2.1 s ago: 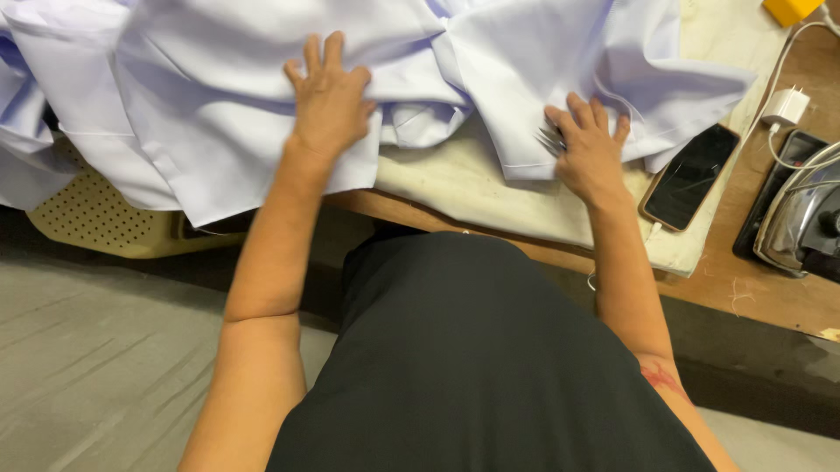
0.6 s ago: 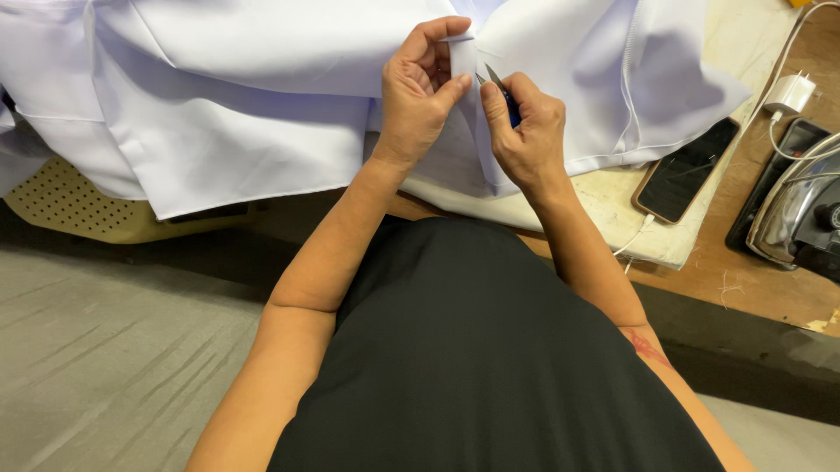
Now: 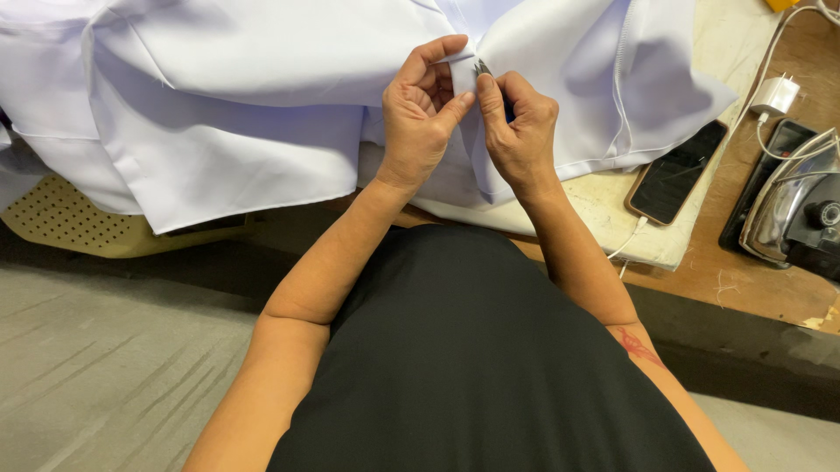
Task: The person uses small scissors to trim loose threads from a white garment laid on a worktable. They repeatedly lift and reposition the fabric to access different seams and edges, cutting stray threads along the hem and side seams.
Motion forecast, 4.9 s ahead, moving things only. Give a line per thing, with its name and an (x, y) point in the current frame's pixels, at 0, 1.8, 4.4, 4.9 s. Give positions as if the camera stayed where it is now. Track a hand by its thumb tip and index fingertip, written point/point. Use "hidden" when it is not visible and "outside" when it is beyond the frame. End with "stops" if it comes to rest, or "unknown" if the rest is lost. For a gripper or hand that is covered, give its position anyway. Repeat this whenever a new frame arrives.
small blue-handled thread scissors: (488, 79) (685, 56) (418, 94) (492, 111)
white garment: (407, 85) (393, 85) (322, 68) (359, 66)
left hand: (475, 91)/(466, 41) (355, 67)/(383, 47) unknown
right hand: (480, 77)/(482, 106) (649, 75)/(637, 48) (415, 94)/(416, 51) (476, 109)/(501, 90)

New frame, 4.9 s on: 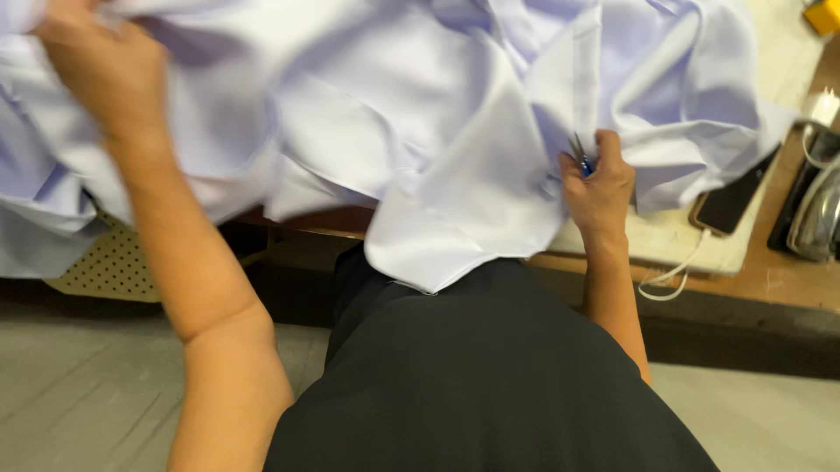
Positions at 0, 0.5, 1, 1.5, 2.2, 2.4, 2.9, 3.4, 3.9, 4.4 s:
small blue-handled thread scissors: (581, 159) (586, 163) (415, 74) (407, 68) (420, 66) (464, 44) (405, 63) (353, 79) (426, 8) (406, 216)
white garment: (453, 125) (425, 131) (377, 120) (369, 104) (378, 107) (367, 106) (368, 114) (346, 125) (367, 129) (397, 128)
left hand: (188, 68)/(171, 43) (351, 16)/(339, 4) (356, 54)/(373, 52) (357, 49)/(378, 51) (347, 50)/(367, 51) (336, 44)/(355, 42) (333, 30)/(338, 29) (323, 24)/(329, 25) (270, 50)/(255, 81) unknown
right hand: (565, 157)/(591, 139) (568, 152)/(595, 126) (400, 68)/(416, 79) (387, 63)/(412, 70) (398, 61)/(419, 70) (404, 42)/(449, 13) outside/(425, 0) (330, 62)/(337, 54) (394, 39)/(405, 58) (402, 236)/(382, 211)

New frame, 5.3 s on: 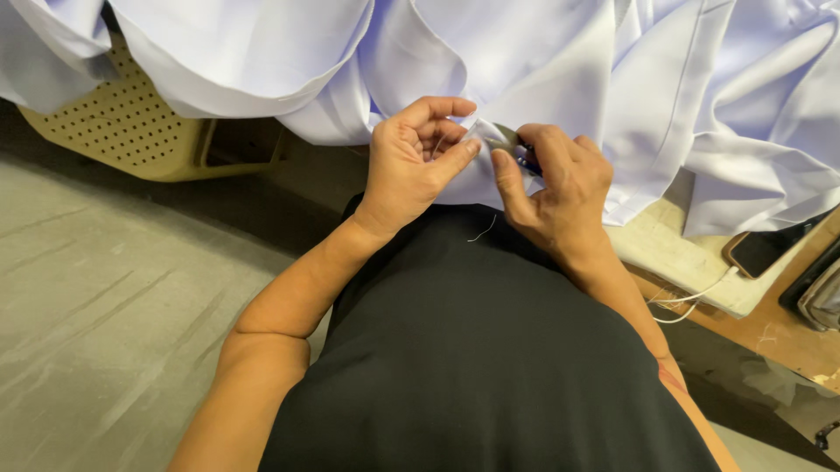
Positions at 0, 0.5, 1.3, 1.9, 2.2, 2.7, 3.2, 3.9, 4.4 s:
small blue-handled thread scissors: (517, 147) (515, 140) (532, 140) (550, 127) (548, 145) (629, 73) (721, 209) (330, 45) outside
white garment: (512, 85) (508, 79) (502, 82) (507, 86) (518, 87) (523, 96) (501, 92) (443, 61) (397, 32)
left hand: (478, 143)/(476, 110) (484, 139)/(487, 127) (491, 137)/(491, 126) (492, 141)/(487, 134) (489, 149)/(491, 152) (490, 162)/(494, 157) (472, 177)/(456, 160) (248, 20)/outside (189, 11)/outside
right hand: (496, 147)/(521, 141) (499, 138)/(521, 138) (504, 131)/(532, 124) (529, 133)/(548, 117) (510, 141)/(524, 139) (610, 101)/(607, 120) (609, 198)/(635, 146) (281, 58)/(297, 32) (313, 40)/(336, 42)

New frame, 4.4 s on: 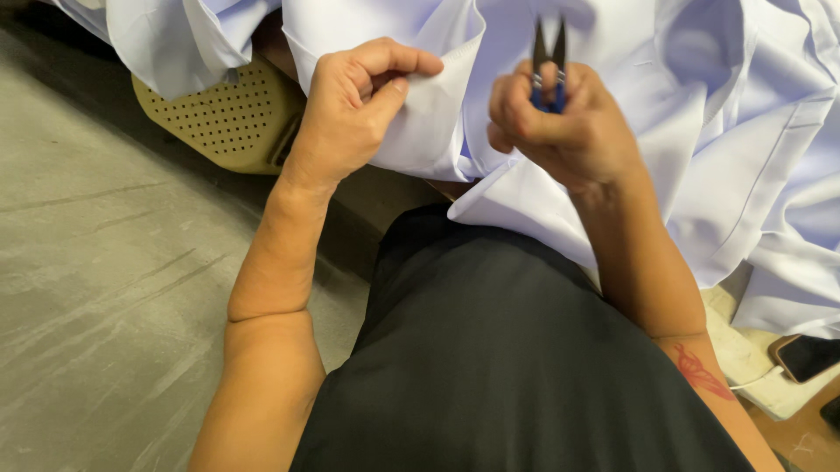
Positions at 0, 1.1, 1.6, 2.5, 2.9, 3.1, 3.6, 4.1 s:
small blue-handled thread scissors: (549, 71) outside (651, 278) (827, 225) (753, 367) (706, 329) (809, 317) outside
white garment: (584, 125) (629, 165) (608, 177) (659, 217) (682, 235) (684, 232) (722, 253) (745, 272)
left hand: (403, 83)/(434, 69) (407, 34)/(427, 4) (514, 171)/(517, 164) (647, 339)/(660, 288) (640, 309)/(631, 312) (614, 305)/(635, 297) (723, 338)/(744, 309) (694, 344)/(786, 336)
right hand: (514, 124)/(533, 128) outside (633, 284)/(648, 266) (807, 202)/(797, 221) (722, 370)/(738, 337) (681, 327)/(672, 320) (765, 309)/(745, 302) outside

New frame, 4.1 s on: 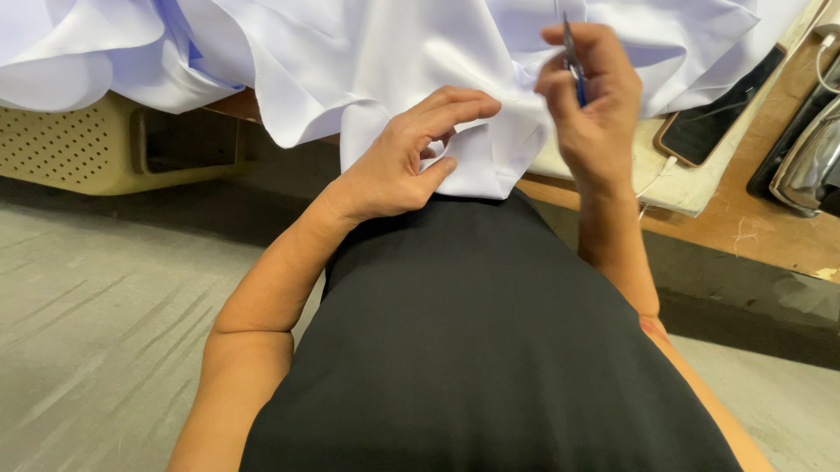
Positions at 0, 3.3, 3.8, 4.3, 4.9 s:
small blue-handled thread scissors: (574, 63) hidden (485, 9) (594, 35) (545, 91)
white garment: (433, 59) hidden outside outside outside
right hand: (551, 69)/(551, 46) outside outside (570, 50)/(576, 46) (523, 113)/(518, 93)

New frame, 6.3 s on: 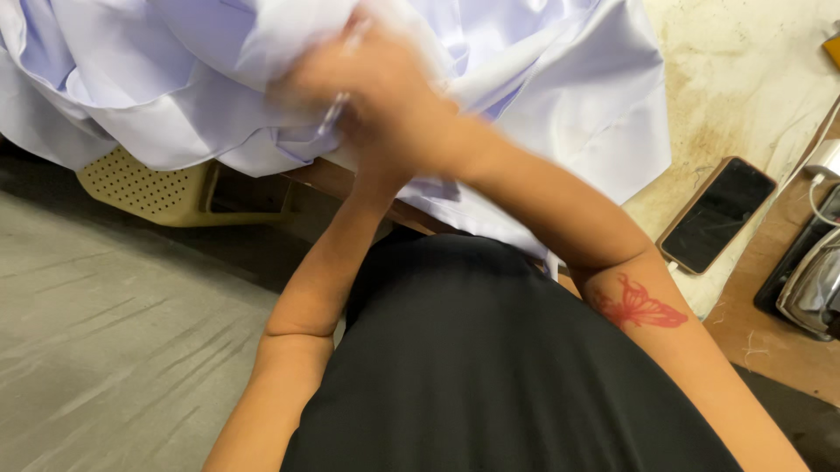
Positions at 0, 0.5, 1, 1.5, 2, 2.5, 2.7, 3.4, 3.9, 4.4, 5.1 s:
small blue-handled thread scissors: (335, 111) (509, 138) (484, 148) (486, 153) (494, 154) (480, 145) (480, 141) (481, 150) (548, 116) (492, 140) (487, 149)
white garment: (453, 98) (426, 101) (437, 103) (440, 91) (436, 96) (434, 95) (435, 92) (442, 102) (442, 114) (451, 110) (450, 104)
left hand: (444, 101)/(431, 73) (427, 119)/(456, 109) (457, 233)/(445, 205) (460, 163)/(463, 158) (451, 117)/(446, 122) (456, 119)/(450, 126) (455, 119)/(449, 126) (459, 117)/(448, 128) (241, 90)/(235, 60) (454, 133)/(450, 116) (451, 137)/(459, 116)
right hand: (356, 114)/(326, 100) (441, 123)/(459, 92) (460, 141)/(463, 141) (473, 162)/(479, 166) (479, 156)/(499, 151) (468, 149)/(488, 146) (471, 142)/(487, 143) (469, 151)/(489, 149) (543, 122)/(546, 127) (464, 152)/(468, 153) (471, 148)/(493, 148)

